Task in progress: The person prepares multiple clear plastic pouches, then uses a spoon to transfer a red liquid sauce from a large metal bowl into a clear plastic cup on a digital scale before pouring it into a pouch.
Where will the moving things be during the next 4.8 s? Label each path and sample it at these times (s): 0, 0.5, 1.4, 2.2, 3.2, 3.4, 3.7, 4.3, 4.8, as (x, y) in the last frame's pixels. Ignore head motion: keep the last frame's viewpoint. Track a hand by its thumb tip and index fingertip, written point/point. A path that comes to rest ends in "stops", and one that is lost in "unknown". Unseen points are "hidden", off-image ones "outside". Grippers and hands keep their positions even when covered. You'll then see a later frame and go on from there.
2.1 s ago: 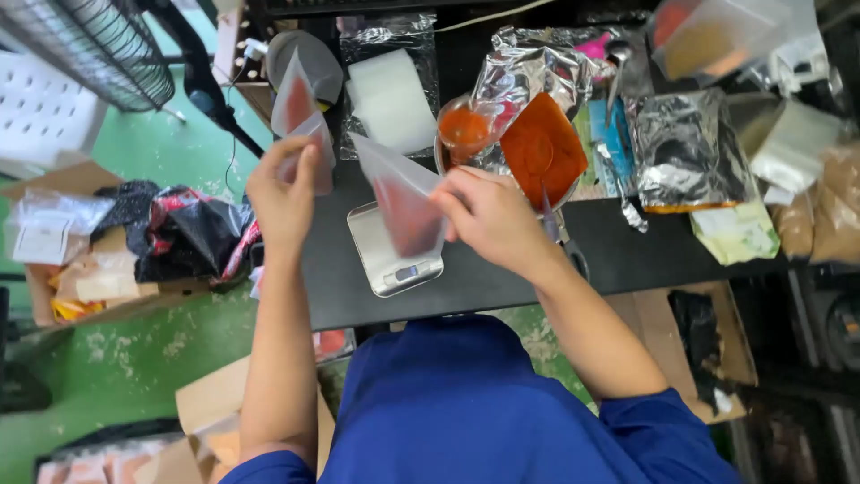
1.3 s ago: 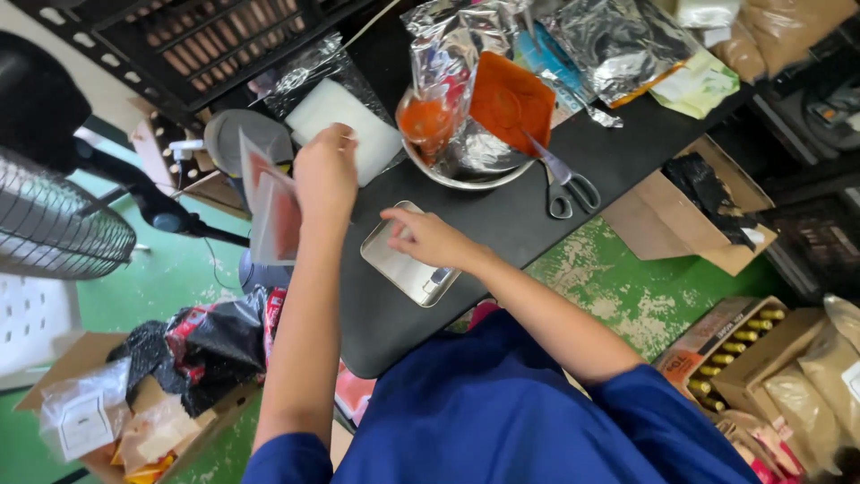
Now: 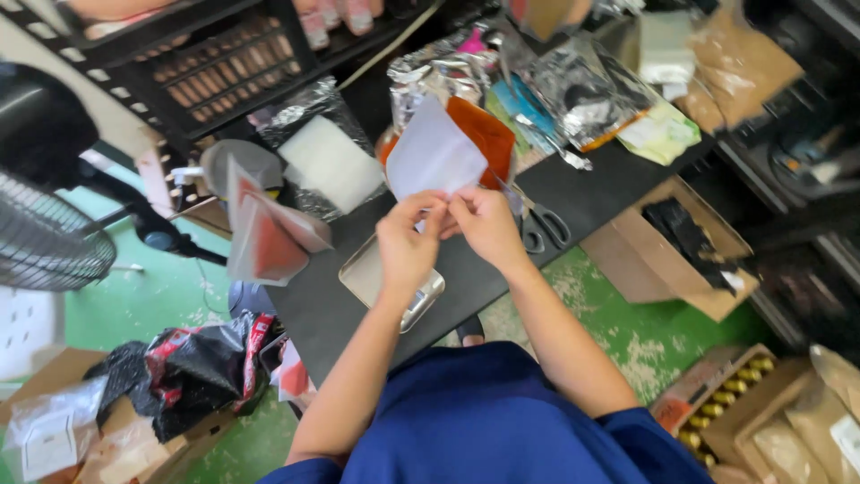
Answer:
clear plastic pouch: (434, 156) (416, 181) hidden (497, 162) (515, 185) (519, 188) (520, 195) (507, 196) (488, 191)
left hand: (441, 207)/(446, 208) (419, 211)/(423, 200) (476, 167)/(462, 173) (433, 141)/(426, 120) (449, 152)/(445, 154) (452, 157)/(448, 155) (456, 164)/(452, 160) (439, 170)/(436, 165) (417, 168)/(415, 158)
right hand: (447, 199)/(438, 208) (426, 198)/(417, 206) (460, 189)/(460, 192) (511, 201)/(527, 182) (531, 221)/(550, 184) (531, 224)/(551, 185) (536, 230)/(555, 191) (531, 230)/(545, 192) (510, 220)/(521, 183)

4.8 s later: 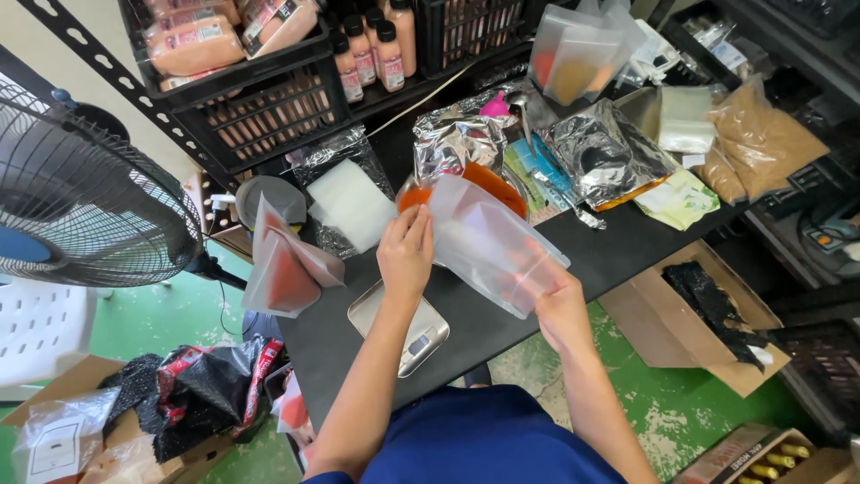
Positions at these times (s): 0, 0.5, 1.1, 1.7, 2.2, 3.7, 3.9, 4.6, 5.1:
clear plastic pouch: (493, 245) (483, 242) (439, 287) (407, 317) (397, 285) (410, 297) (413, 297) (423, 283) (444, 276)
clear red-stained funnel: (414, 199) (414, 199) (414, 199) (418, 203) (421, 173) (416, 238) (419, 240) (438, 238) (462, 232)
long metal spoon: (502, 236) (502, 236) (502, 236) (502, 236) hidden (510, 238) (503, 241) (533, 225) (498, 252)
left hand: (427, 218)/(426, 208) (416, 212)/(420, 215) (454, 339)/(443, 252) (412, 308)/(414, 282) (418, 289)/(375, 245) (437, 286)/(388, 239) (439, 287)/(389, 240) (447, 287)/(407, 235) (469, 275)/(430, 220)
right hand: (512, 275)/(526, 240) (503, 272)/(516, 236) (457, 294)/(459, 273) (408, 231)/(408, 230) (446, 215)/(424, 210) (529, 257)/(521, 252) (537, 258)/(522, 258) (607, 245)/(591, 243) (559, 246)/(542, 253)

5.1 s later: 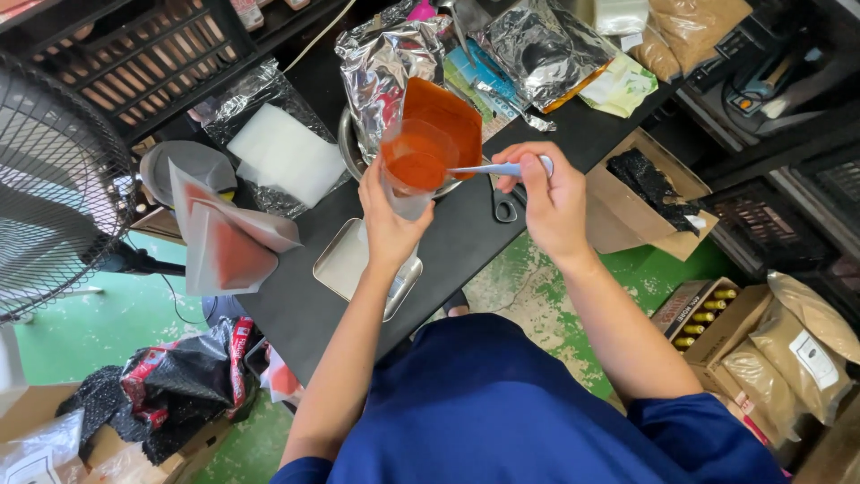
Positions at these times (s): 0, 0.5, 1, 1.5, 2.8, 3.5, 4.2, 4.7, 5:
clear plastic pouch: (407, 211) (404, 219) (384, 227) (375, 244) (393, 221) (377, 224) (379, 222) (403, 202) (402, 213)
clear red-stained funnel: (417, 159) (414, 170) (381, 174) (371, 196) (397, 170) (375, 170) (383, 169) (414, 153) (401, 159)
long metal spoon: (464, 169) (459, 181) (480, 133) (459, 159) (442, 186) (481, 128) (480, 139) (471, 122) (455, 161)
left hand: (433, 204)/(379, 153) (430, 206)/(373, 168) (405, 213)/(346, 182) (400, 233)/(339, 203) (423, 211)/(355, 175) (403, 214)/(339, 185) (405, 222)/(346, 184) (427, 207)/(370, 163) (427, 197)/(358, 169)
right hand: (526, 150)/(508, 163) (509, 202)/(493, 204) (571, 169)/(546, 168) (516, 162)/(497, 163) (483, 214)/(468, 213) (528, 138)/(514, 143) (559, 130)/(547, 132) (565, 89)/(550, 97) (518, 176)/(499, 182)

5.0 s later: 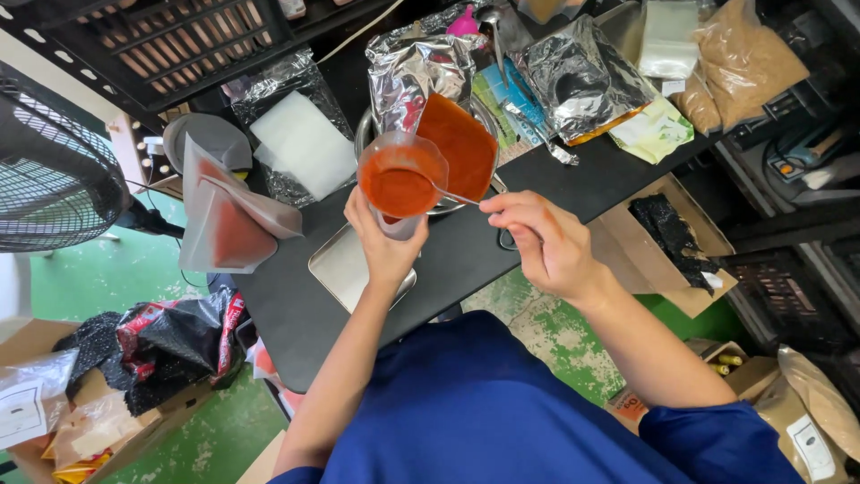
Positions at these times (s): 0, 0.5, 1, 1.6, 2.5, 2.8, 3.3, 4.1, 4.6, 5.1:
clear plastic pouch: (398, 226) (395, 229) (373, 232) (387, 235) (396, 244) (395, 232) (386, 239) (402, 231) (399, 239) (386, 236)
clear red-stained funnel: (403, 175) (406, 180) (373, 182) (399, 184) (408, 192) (400, 181) (390, 188) (413, 183) (409, 188) (378, 176)
long metal spoon: (445, 194) (440, 208) (467, 181) (502, 163) (441, 219) (461, 189) (460, 181) (493, 165) (449, 218) (505, 156)
left hand: (427, 215)/(361, 176) (423, 218)/(360, 185) (401, 227)/(337, 193) (411, 237)/(358, 190) (426, 229)/(365, 191) (420, 226)/(362, 190) (412, 235)/(355, 199) (425, 236)/(372, 189) (425, 229)/(365, 191) (411, 227)/(357, 190)
right hand: (506, 220)/(488, 220) (506, 243)/(485, 240) (489, 183)/(477, 189) (584, 170)/(574, 169) (515, 265)/(494, 263) (552, 245)/(524, 239) (495, 179)/(480, 182) (592, 167)/(576, 167) (492, 254)/(476, 251) (577, 199)/(553, 196)

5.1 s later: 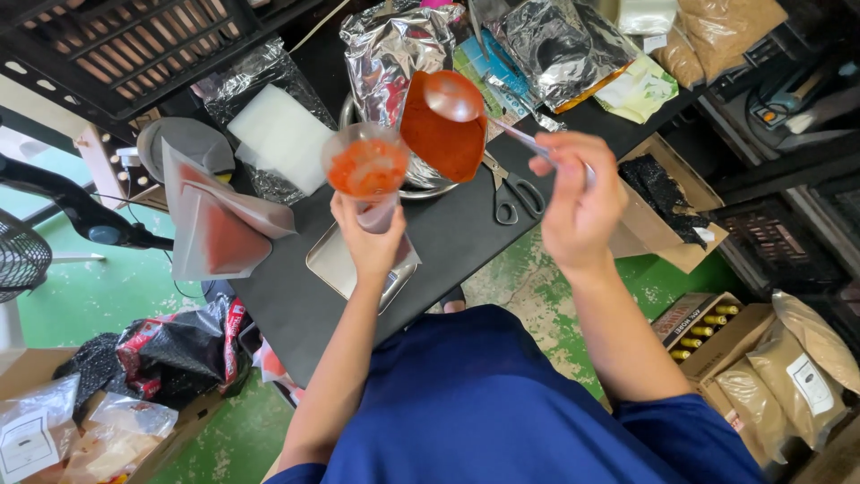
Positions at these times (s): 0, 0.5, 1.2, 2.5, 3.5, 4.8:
clear plastic pouch: (380, 222) (366, 230) (383, 216) (331, 264) (341, 264) (344, 259)
clear red-stained funnel: (365, 161) (331, 164) (388, 164) (307, 219) (313, 218) (321, 208)
long metal spoon: (496, 122) (458, 150) (468, 143) (355, 242) (451, 155) (352, 241)
left hand: (404, 210)/(346, 178) (378, 211)/(326, 185) (406, 215)/(348, 175) (328, 256)/(218, 205) (335, 255)/(234, 208) (341, 244)/(235, 194)
right hand: (573, 158)/(548, 159) (517, 146)/(497, 150) (568, 146)/(546, 152) (423, 268)/(406, 261) (510, 155)/(494, 155) (396, 263)/(382, 262)

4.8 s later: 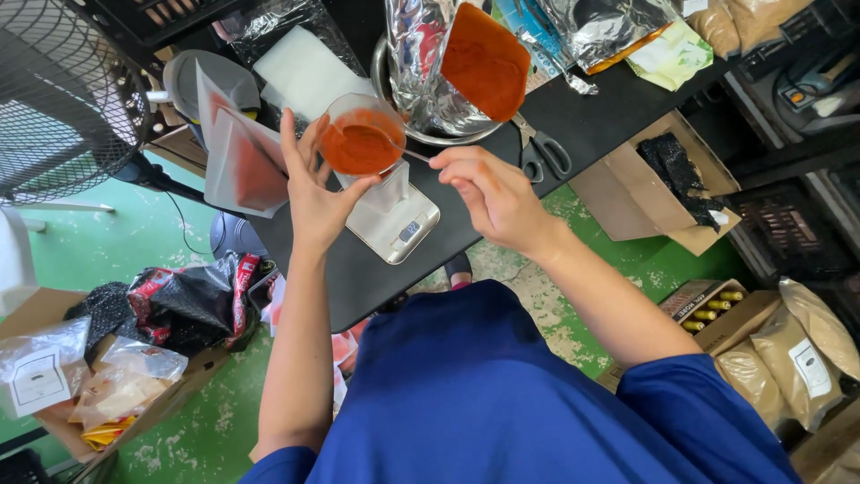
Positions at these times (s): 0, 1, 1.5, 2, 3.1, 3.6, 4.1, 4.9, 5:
long metal spoon: (406, 152) (526, 53) (489, 90) (523, 89) (402, 172) (405, 160) (407, 167) (519, 57) (510, 72)
right hand: (449, 177)/(433, 178) (608, 69)/(584, 61) (539, 81)/(520, 85) (604, 105)/(590, 104) (434, 198)/(424, 195) (464, 193)/(449, 185) (455, 198)/(441, 190) (581, 64)/(557, 58) (550, 71)/(530, 68)

